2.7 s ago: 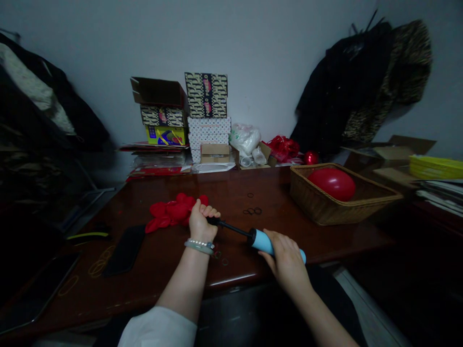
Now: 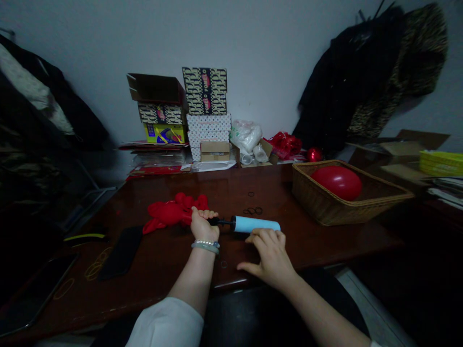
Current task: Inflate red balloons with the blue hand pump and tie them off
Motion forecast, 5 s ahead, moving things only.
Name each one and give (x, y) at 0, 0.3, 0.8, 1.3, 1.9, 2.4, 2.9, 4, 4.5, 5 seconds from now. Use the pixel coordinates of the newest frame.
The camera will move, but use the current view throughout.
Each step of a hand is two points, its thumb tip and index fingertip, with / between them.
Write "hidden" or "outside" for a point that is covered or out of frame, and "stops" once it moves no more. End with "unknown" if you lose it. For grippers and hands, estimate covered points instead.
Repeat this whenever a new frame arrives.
blue hand pump: (244, 225) (248, 228) (247, 225) (243, 226) (250, 222) (247, 224) (251, 220) (248, 220) (252, 220) (249, 223)
red balloon: (174, 214) (175, 213) (177, 213) (180, 214) (166, 217) (188, 213) (170, 210) (182, 210) (168, 214) (186, 212)
left hand: (195, 206)/(201, 217) (197, 206)/(203, 218) (197, 207)/(203, 214) (200, 205)/(208, 216) (188, 206)/(194, 215) (209, 206)/(216, 216) (194, 199)/(199, 209) (203, 203)/(210, 211) (193, 204)/(197, 212) (210, 206)/(216, 214)
right hand: (238, 265)/(247, 241) (254, 234)/(252, 218) (254, 231)/(254, 220) (248, 232)/(250, 219) (257, 229)/(258, 214) (253, 231)/(254, 215) (257, 228)/(259, 212) (254, 228)/(254, 212) (258, 227)/(259, 212) (253, 230)/(254, 215)

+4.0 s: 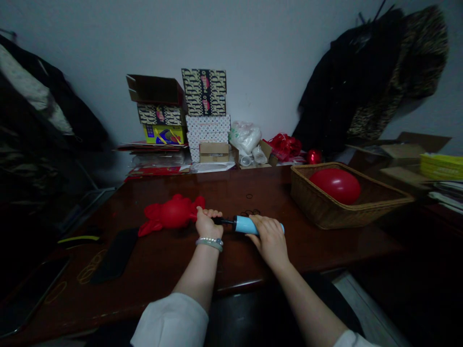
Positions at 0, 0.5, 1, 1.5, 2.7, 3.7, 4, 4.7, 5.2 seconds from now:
red balloon: (176, 213) (161, 218) (181, 215) (163, 214) (170, 213) (181, 216) (174, 217) (169, 216) (173, 215)
left hand: (199, 206)/(205, 214) (188, 207)/(192, 216) (206, 209)/(211, 218) (190, 206)/(194, 214) (196, 205)/(200, 212) (209, 209)/(214, 217) (203, 207)/(206, 215) (199, 208)/(202, 217) (201, 207)/(206, 215)

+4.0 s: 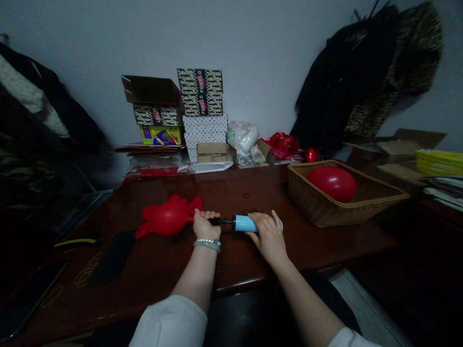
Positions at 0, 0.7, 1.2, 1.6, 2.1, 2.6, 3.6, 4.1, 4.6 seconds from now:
red balloon: (169, 218) (164, 217) (168, 216) (152, 219) (172, 217) (160, 220) (167, 219) (150, 224) (171, 223)
left hand: (198, 208)/(202, 215) (195, 208)/(198, 218) (197, 208)/(202, 215) (180, 209)/(185, 216) (200, 209)/(205, 218) (190, 208)/(196, 215) (197, 210)/(203, 218) (183, 212)/(187, 218) (202, 212)/(207, 221)

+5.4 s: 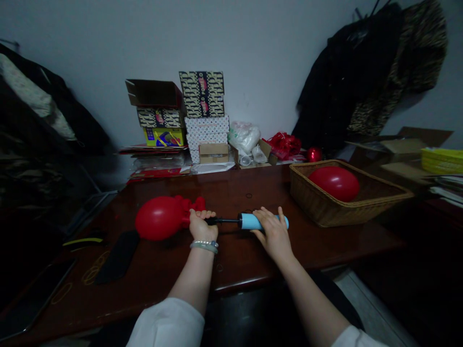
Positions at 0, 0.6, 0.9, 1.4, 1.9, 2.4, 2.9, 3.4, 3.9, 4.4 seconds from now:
red balloon: (159, 218) (167, 217) (157, 227) (169, 221) (161, 220) (157, 221) (177, 217) (173, 225) (175, 225) (180, 230)
left hand: (193, 208)/(198, 216) (199, 208)/(204, 216) (189, 210)/(193, 217) (202, 212)/(208, 220) (191, 209)/(198, 217) (189, 208)/(195, 216) (208, 209)/(213, 216) (199, 207)/(205, 216) (200, 210)/(210, 215) (201, 213)/(211, 219)

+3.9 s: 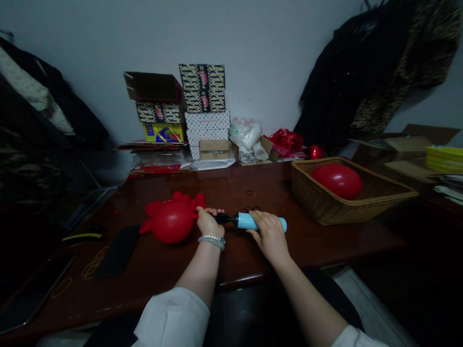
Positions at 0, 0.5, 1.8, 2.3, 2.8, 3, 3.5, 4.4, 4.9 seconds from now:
red balloon: (173, 222) (179, 227) (173, 215) (162, 211) (167, 214) (176, 202) (160, 225) (176, 228) (160, 224)
left hand: (199, 207)/(209, 212) (200, 209)/(210, 216) (200, 206)/(207, 211) (192, 202)/(198, 212) (198, 206)/(207, 207) (204, 204)/(209, 204) (188, 202)/(196, 214) (200, 208)/(208, 219) (189, 203)/(195, 214)

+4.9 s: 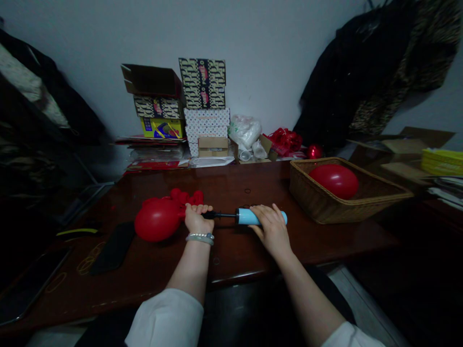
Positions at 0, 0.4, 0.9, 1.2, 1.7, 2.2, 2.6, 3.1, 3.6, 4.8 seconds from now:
red balloon: (158, 220) (154, 220) (167, 225) (148, 219) (162, 219) (156, 218) (147, 222) (164, 226) (148, 225) (154, 229)
left hand: (187, 200)/(193, 211) (192, 204)/(193, 200) (195, 204)/(201, 215) (181, 202)/(186, 213) (194, 205)/(199, 216) (189, 204)/(195, 214) (178, 205)/(186, 214) (196, 204)/(203, 214) (178, 203)/(184, 213) (182, 205)/(188, 214)
right hand: (251, 223)/(250, 208) (252, 225)/(251, 209) (244, 228)/(245, 212) (254, 223)/(254, 208) (243, 229)/(243, 212) (249, 226)/(249, 210) (252, 226)/(251, 209) (244, 229)/(245, 212) (258, 222)/(257, 207) (251, 225)/(251, 209)

